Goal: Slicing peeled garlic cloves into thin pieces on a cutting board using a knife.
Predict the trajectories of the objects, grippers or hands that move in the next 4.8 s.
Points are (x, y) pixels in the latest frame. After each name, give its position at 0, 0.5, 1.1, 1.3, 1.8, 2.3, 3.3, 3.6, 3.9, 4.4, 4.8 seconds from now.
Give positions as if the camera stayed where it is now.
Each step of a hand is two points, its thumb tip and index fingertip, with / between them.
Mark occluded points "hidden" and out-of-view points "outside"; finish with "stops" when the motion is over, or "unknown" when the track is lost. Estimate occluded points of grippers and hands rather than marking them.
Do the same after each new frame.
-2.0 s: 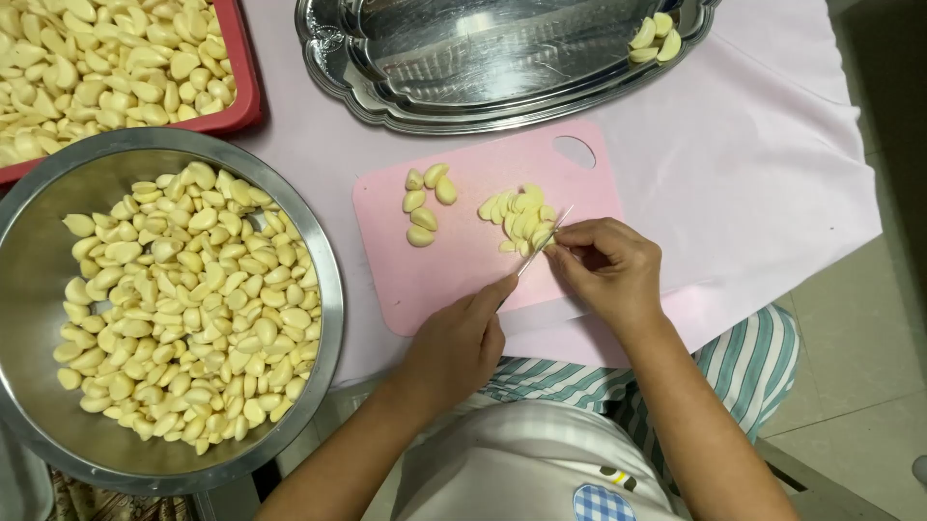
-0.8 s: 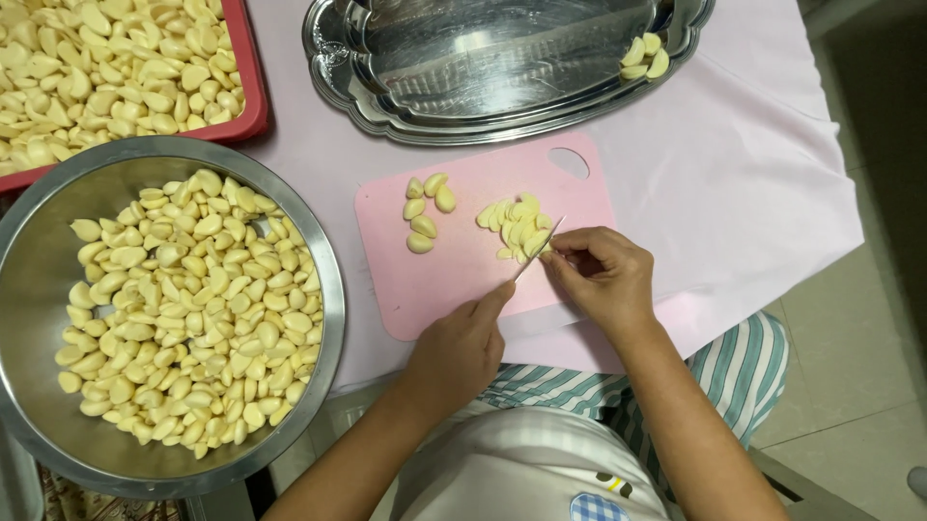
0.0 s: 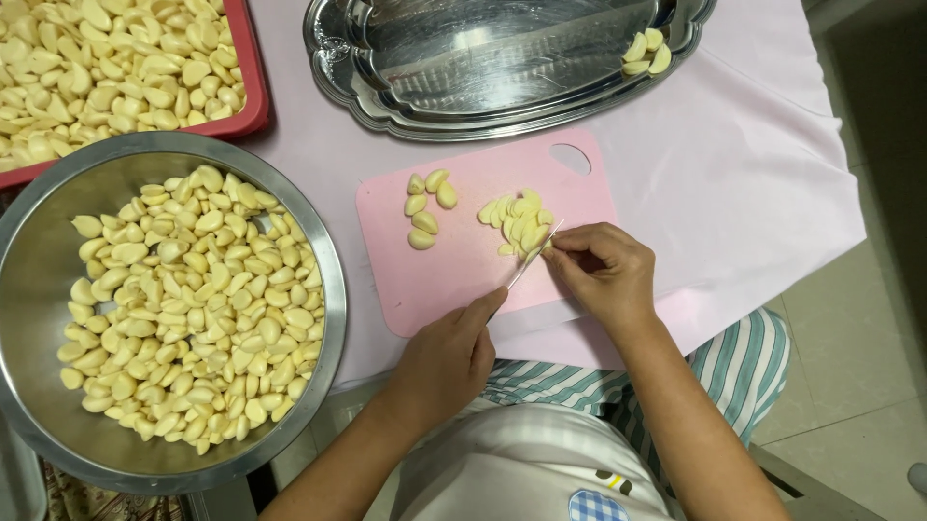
left hand: (485, 333)/(500, 295) (490, 326)/(505, 293) (497, 320)/(510, 286) (490, 325)/(503, 290) (481, 326)/(498, 289) (488, 335)/(501, 296) (498, 321)/(511, 287) (501, 320)/(514, 284) (503, 318)/(515, 282) (486, 320)/(503, 283) (491, 331)/(506, 292)

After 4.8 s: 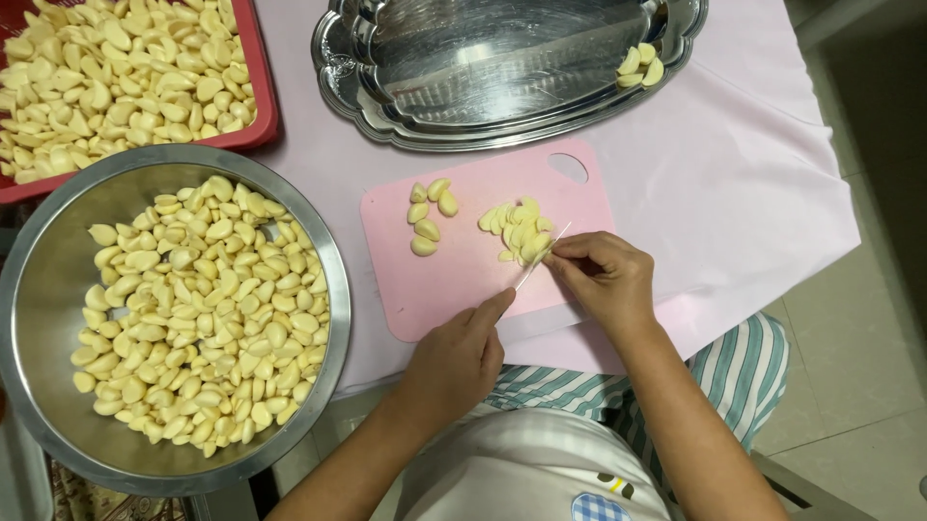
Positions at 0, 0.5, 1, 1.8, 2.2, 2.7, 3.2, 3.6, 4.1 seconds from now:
small paring knife: (532, 265) (530, 268) (536, 260) (534, 264) (526, 271) (515, 278) (516, 283) (513, 297) (516, 295)
partly sliced garlic clove: (546, 252) (548, 252) (548, 252) (548, 251) (547, 253) (640, 125) (626, 72) hidden hidden
peeled garlic clove: (437, 190) (437, 190) (437, 190) (437, 190) (437, 190) (437, 190) (437, 190) (431, 191) (489, 185)
left hand: (491, 335)/(506, 297) (492, 335)/(506, 299) (504, 323)/(516, 289) (501, 328)/(514, 291) (488, 332)/(502, 295) (472, 322)/(503, 293) (478, 326)/(505, 293) (482, 334)/(506, 300) (487, 337)/(508, 302)
right hand: (547, 255)/(552, 249) (547, 254)/(553, 250) (547, 254)/(552, 250) (550, 254)/(551, 250) (548, 259)/(551, 249) (638, 128)/(650, 111) (631, 74)/(634, 51) (440, 205)/(423, 175) (494, 186)/(487, 161)

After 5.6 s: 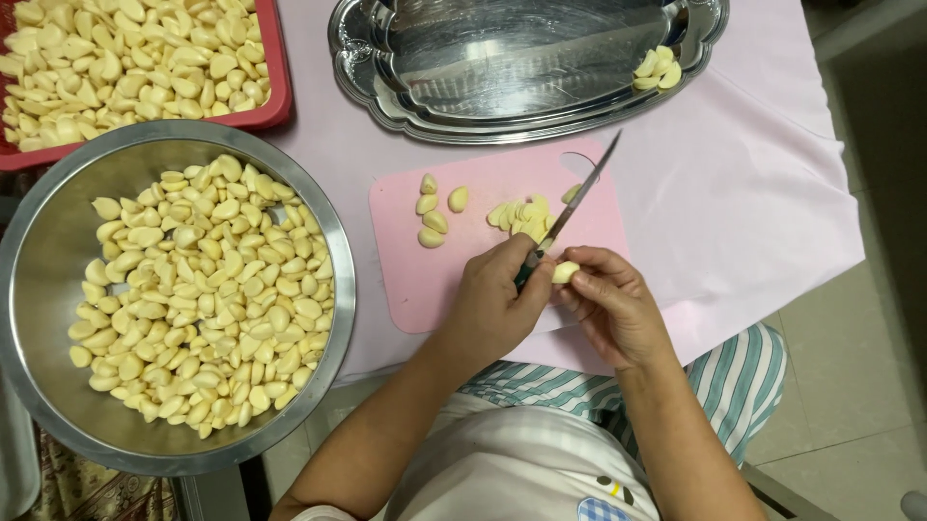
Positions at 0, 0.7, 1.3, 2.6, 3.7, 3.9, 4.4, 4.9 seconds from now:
small paring knife: (559, 224) (538, 263) (537, 269) (521, 250) (537, 271) stops
peeled garlic clove: (565, 272) (587, 251) (582, 243) (541, 233) (575, 249) stops
left hand: (545, 264)/(538, 274) (520, 309)/(519, 284) (511, 320)/(522, 282) (489, 307)/(497, 276) (502, 340)/(516, 299) (504, 342)/(520, 301) (499, 349)/(519, 304) (495, 332)/(516, 297)
right hand: (578, 277)/(572, 255) (600, 261)/(593, 237) (587, 252)/(593, 235) (541, 245)/(547, 239) (578, 259)/(581, 243) (575, 260)/(576, 247) stops

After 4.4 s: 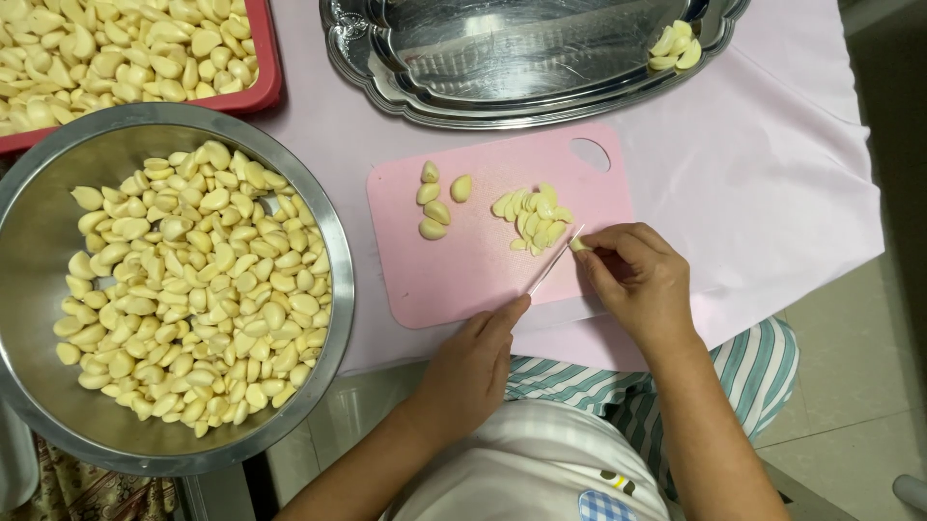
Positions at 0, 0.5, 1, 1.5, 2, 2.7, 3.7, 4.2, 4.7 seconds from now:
small paring knife: (545, 272) (542, 268) (547, 267) (531, 259) (513, 263) (480, 250) (502, 259) (489, 251) (484, 226)
peeled garlic clove: (578, 243) (581, 242) (591, 251) hidden hidden hidden hidden hidden (601, 261)
left hand: (503, 346)/(525, 299) (500, 329)/(521, 292) (504, 335)/(527, 294) (485, 338)/(505, 289) (474, 335)/(491, 293) (442, 338)/(456, 289) (463, 341)/(477, 298) (451, 339)/(460, 291) (449, 340)/(454, 294)
right hand: (583, 253)/(585, 242) (581, 252)/(582, 240) (586, 256)/(592, 246) (576, 237)/(574, 230) (568, 243)/(571, 241) (576, 239)/(574, 235) (567, 253)/(571, 244) (540, 266)/(539, 263) (465, 266)/(451, 257)

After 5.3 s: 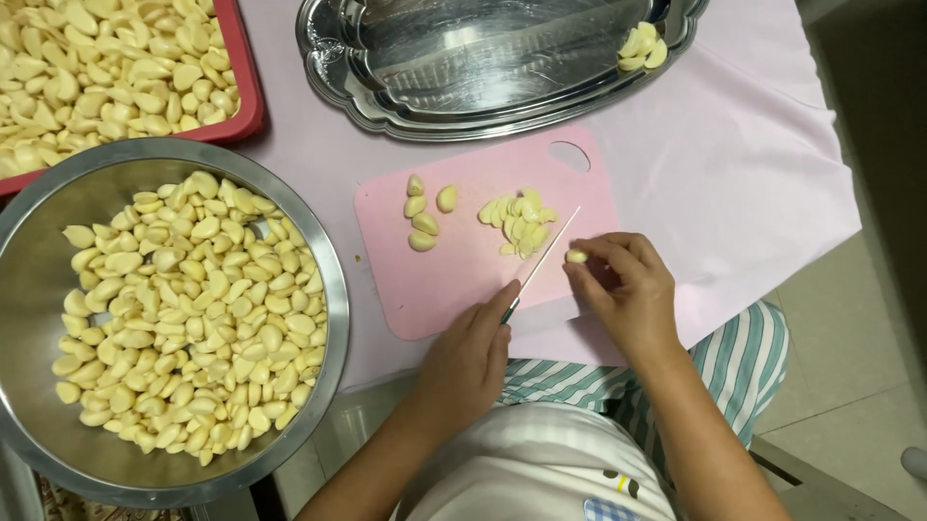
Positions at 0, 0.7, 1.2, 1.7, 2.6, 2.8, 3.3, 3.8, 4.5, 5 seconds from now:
peeled garlic clove: (577, 256) (566, 244) stops
right hand: (571, 267)/(575, 247) (567, 261)/(577, 234) (561, 255)/(571, 233) stops

